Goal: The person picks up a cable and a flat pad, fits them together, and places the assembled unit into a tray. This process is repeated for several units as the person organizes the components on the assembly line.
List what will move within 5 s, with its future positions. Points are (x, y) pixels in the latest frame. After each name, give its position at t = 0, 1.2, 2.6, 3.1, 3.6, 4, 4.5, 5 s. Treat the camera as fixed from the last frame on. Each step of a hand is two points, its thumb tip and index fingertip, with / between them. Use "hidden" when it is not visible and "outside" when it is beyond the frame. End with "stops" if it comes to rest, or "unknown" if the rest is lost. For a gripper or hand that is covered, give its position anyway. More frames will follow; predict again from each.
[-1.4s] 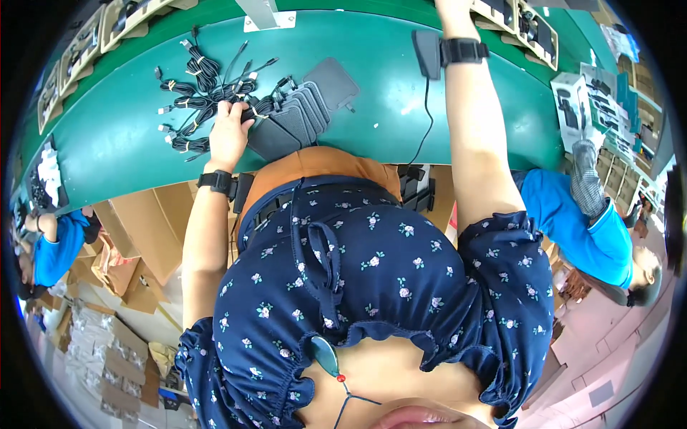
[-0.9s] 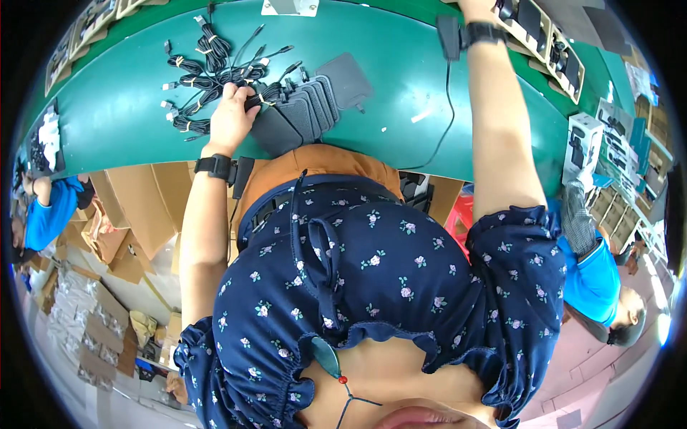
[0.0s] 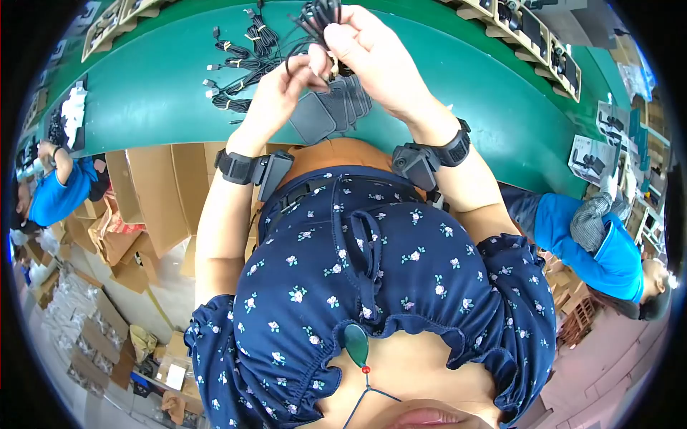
coiled black USB cable: (327, 38) (334, 93) hidden hidden hidden hidden hidden hidden
flat dark gray pad: (383, 76) (383, 76) (383, 76) (383, 76) (383, 76) (367, 82) (418, 17) hidden
left hand: (316, 74)/(314, 49) (328, 78)/(334, 84) (251, 129)/(237, 103) (249, 134)/(233, 109) (249, 133)/(234, 109) (253, 135)/(243, 106) (283, 124)/(277, 110) (281, 142)/(276, 123)
right hand: (328, 45)/(317, 26) (341, 97)/(328, 72) outside outside (401, 64)/(418, 58) (374, 90)/(389, 88) (426, 26)/(432, 30) outside

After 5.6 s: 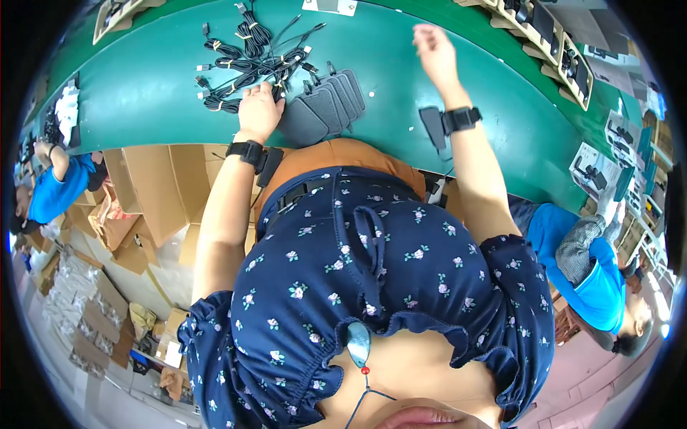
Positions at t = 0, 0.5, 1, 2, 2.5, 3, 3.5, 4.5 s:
coiled black USB cable: (278, 88) (250, 74) (358, 19) (425, 79) (475, 16) hidden hidden hidden
left hand: (282, 101)/(267, 89) (259, 80)/(249, 70) (273, 28)/(289, 13) (339, 142)/(355, 127) (296, 148)/(306, 140) (235, 126)/(232, 120) (256, 129)/(214, 111) (277, 118)/(277, 101)
right hand: (418, 33)/(419, 28) (321, 78)/(317, 46) outside (413, 77)/(415, 58) (468, 22)/(463, 19) outside outside outside

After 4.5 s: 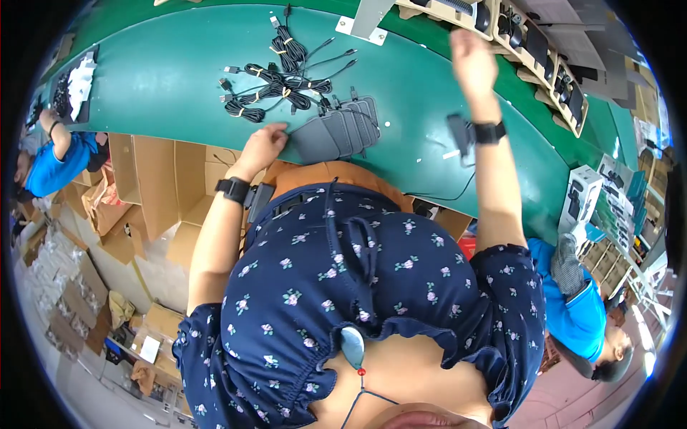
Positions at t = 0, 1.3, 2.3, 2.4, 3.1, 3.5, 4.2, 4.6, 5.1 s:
flat dark gray pad: (367, 118) (498, 48) hidden hidden hidden hidden hidden hidden hidden
coiled black USB cable: (293, 97) (283, 91) (370, 55) (368, 54) (373, 99) (446, 87) (482, 38) hidden hidden
left hand: (285, 137)/(287, 120) (268, 102)/(271, 93) (347, 111)/(340, 70) (360, 122)/(361, 89) (320, 92)/(324, 83) (254, 85)/(260, 62) unknown
right hand: (462, 40)/(467, 38) (500, 33)/(504, 28) (380, 49)/(359, 53) (380, 46)/(356, 50) (373, 108)/(377, 87) (446, 90)/(450, 83) (485, 21)/(487, 30) (471, 13)/(483, 11) (514, 27)/(505, 32)

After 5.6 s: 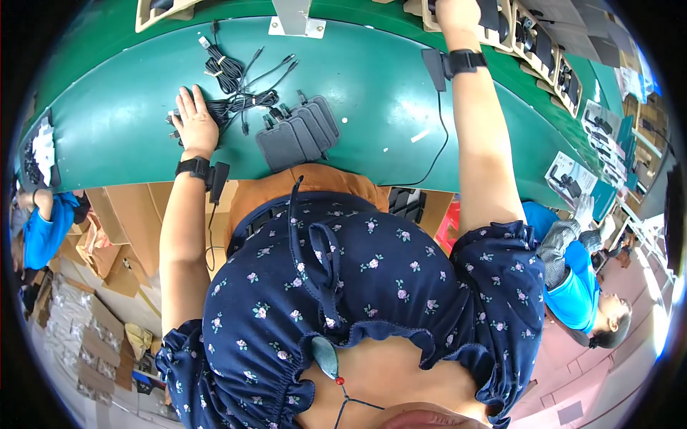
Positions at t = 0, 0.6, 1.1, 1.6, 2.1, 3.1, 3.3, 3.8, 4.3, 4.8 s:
flat dark gray pad: (280, 146) (280, 146) (280, 146) (280, 146) (276, 130) (409, 14) outside hidden hidden hidden
coiled black USB cable: hidden hidden hidden hidden hidden (234, 108) (237, 108) (244, 106) (263, 92) (290, 123)
right hand: outside outside outside (364, 28)/(361, 12) (299, 135)/(275, 133) outside outside outside (309, 85)/(301, 69) (302, 138)/(285, 94)

